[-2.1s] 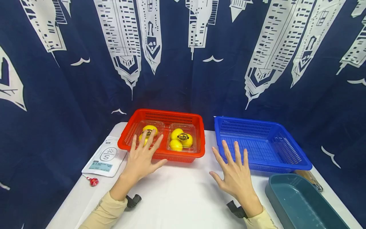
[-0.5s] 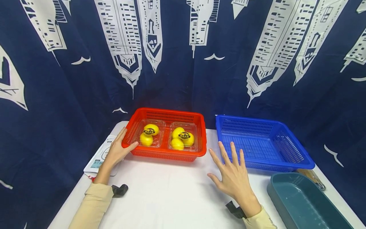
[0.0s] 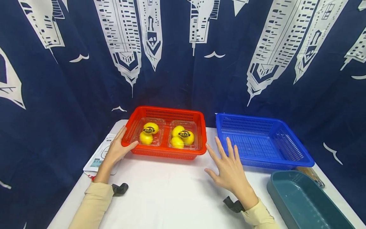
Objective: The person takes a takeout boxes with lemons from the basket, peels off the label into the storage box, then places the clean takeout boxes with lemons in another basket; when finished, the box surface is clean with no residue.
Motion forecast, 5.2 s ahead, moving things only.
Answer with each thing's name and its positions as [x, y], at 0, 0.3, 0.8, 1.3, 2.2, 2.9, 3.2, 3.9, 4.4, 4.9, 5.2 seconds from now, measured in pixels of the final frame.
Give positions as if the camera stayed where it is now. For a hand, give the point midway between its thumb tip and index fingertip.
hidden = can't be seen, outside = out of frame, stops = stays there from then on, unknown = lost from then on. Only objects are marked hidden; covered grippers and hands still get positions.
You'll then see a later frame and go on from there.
clear plastic takeout box with three lemons: [183, 135] [183, 135] [183, 135] [183, 135] [181, 135] [179, 136] [178, 135] [179, 134] [180, 131] [186, 130] [192, 130]
black and gold label sticker: [184, 134] [184, 134] [184, 134] [183, 134] [182, 134] [181, 136] [178, 134] [177, 132] [178, 128] [185, 125] [192, 124]
right hand: [209, 157] [202, 146] [192, 130] [187, 134] [188, 134] [188, 135] [187, 135] [188, 132] [190, 128] [198, 127] [205, 127]

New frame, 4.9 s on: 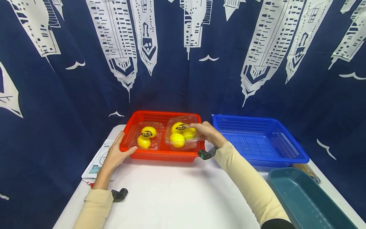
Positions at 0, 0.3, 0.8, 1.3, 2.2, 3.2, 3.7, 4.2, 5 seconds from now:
clear plastic takeout box with three lemons: [183, 132] [189, 132] [201, 136] [209, 155] [217, 182] [214, 189] stops
black and gold label sticker: [182, 127] [189, 126] [202, 131] [211, 151] [219, 181] [216, 188] stops
left hand: [133, 139] [133, 139] [133, 139] [133, 139] [133, 138] [133, 138] [131, 138] [157, 140] [203, 176]
right hand: [195, 129] [201, 129] [220, 135] [222, 152] [230, 178] [229, 185] stops

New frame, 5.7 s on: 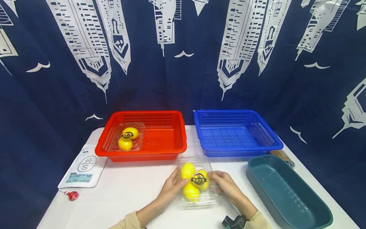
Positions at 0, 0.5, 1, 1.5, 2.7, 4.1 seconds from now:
right hand: [212, 174] [214, 166] [200, 171] [201, 176] [200, 179] [202, 176]

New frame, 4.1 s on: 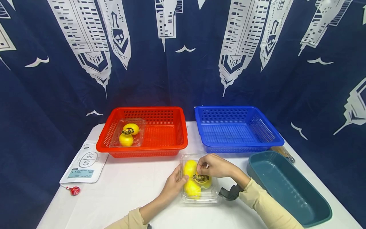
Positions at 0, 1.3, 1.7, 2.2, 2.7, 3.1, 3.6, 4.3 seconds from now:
black and gold label sticker: [201, 177] [201, 176] [202, 177] [202, 176] [203, 176] [203, 176] [204, 175] [205, 165]
right hand: [203, 173] [204, 172] [205, 172] [206, 172] [207, 172] [207, 171] [208, 170] [208, 163]

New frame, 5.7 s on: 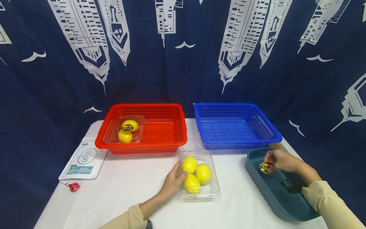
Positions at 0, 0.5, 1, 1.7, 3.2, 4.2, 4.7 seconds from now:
right hand: [271, 168] [269, 169] [268, 170] [267, 170] [263, 157] [224, 161] [214, 163]

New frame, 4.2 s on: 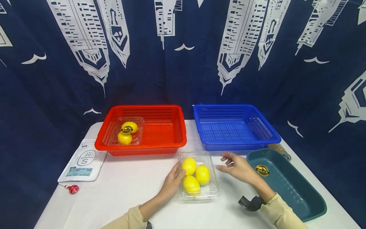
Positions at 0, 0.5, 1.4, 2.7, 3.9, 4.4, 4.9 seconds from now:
left hand: [186, 166] [184, 165] [184, 166] [190, 159] [212, 131] stops
right hand: [223, 161] [214, 164] stops

